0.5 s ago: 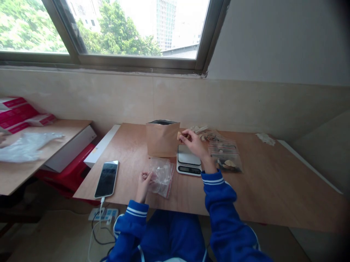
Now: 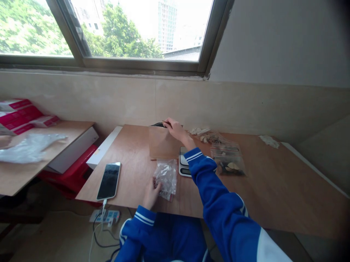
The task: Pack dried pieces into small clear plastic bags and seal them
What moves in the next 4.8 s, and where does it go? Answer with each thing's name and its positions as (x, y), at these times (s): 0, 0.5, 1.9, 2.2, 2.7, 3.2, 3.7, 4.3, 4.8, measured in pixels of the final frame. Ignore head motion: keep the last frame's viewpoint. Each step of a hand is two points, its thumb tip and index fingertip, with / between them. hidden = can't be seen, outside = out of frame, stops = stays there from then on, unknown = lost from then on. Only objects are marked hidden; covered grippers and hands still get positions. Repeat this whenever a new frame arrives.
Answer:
small clear zip bag: (228, 159) (228, 159) (228, 159) (228, 159) (228, 159) (231, 162) (221, 185) (186, 173) (184, 174)
right hand: (164, 123)/(164, 127) (184, 149)/(182, 147) (174, 188)/(175, 182) (189, 184)/(187, 183) (220, 178)/(222, 173) (229, 175)/(230, 174) (230, 181)/(236, 180) (187, 182)/(187, 176) (188, 182)/(183, 178)

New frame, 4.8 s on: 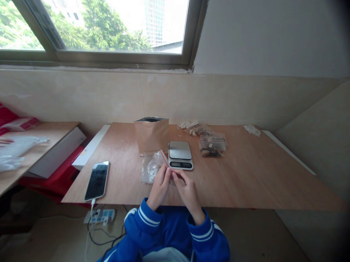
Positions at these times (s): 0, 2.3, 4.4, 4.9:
small clear zip bag: (167, 166) (156, 158) stops
bunch of dark dried pieces: hidden (157, 156) (156, 155) (165, 130)
left hand: (171, 169)/(172, 174) (148, 156)/(155, 154) stops
right hand: (173, 174)/(169, 171) (154, 159)/(151, 152) (157, 154)/(157, 151) (165, 130)/(166, 128)

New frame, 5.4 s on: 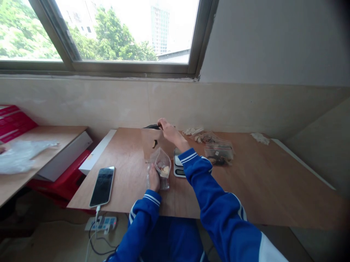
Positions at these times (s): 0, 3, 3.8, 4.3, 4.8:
small clear zip bag: hidden (161, 167) (161, 168) (158, 164) (179, 160)
pale dried slice with dark bits: hidden (163, 169) (164, 161) (165, 156) (171, 126)
right hand: (163, 128)/(157, 127) (162, 176)/(158, 174) (158, 174)/(161, 175) (161, 159)/(161, 158) (163, 125)/(164, 125)

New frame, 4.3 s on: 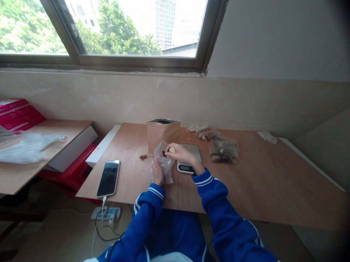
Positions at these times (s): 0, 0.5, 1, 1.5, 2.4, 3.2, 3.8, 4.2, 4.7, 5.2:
small clear zip bag: (164, 158) (185, 155) (185, 155) (185, 155) (184, 152) (170, 170) (163, 167) (163, 168) (161, 168) (165, 169)
small brown dried stick: (143, 157) (143, 157) (143, 157) (143, 157) (143, 157) (143, 157) (143, 157) (143, 157) (146, 146) (150, 134)
pale dried slice with dark bits: (170, 151) (176, 121) (161, 118) hidden hidden hidden hidden hidden hidden hidden
left hand: (156, 159)/(163, 156) (156, 158)/(164, 156) (165, 159)/(167, 157) (177, 162)/(177, 164) (177, 155)/(176, 157) (164, 158)/(166, 162) (159, 150)/(157, 153) (164, 169)/(165, 159) (148, 160)/(147, 153) (152, 137)/(148, 133)
right hand: (166, 154)/(166, 153) (169, 120)/(170, 120) (162, 118)/(162, 119) (163, 122)/(162, 123) (185, 152)/(192, 142) (180, 159)/(178, 160) (174, 161)/(173, 162) (172, 164)/(170, 164) (172, 166)/(172, 163) (208, 189)/(205, 185)

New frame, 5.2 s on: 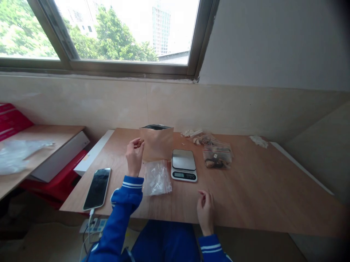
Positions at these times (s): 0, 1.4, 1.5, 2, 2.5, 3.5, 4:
clear zip bag of dark dried pieces: (217, 157) (220, 165) (221, 174) (196, 192) (160, 175) (177, 180) (158, 170)
left hand: (143, 144)/(140, 140) (165, 184)/(166, 173) (166, 188)/(165, 174) (164, 182)/(167, 174) (167, 174)/(167, 177) (160, 174)/(160, 185) (152, 163)/(160, 161)
right hand: (202, 197)/(199, 193) (221, 173)/(222, 172) (223, 177)/(225, 176) (211, 178)/(212, 177) (174, 170)/(175, 168) (196, 167)/(192, 170) (172, 163)/(174, 160)

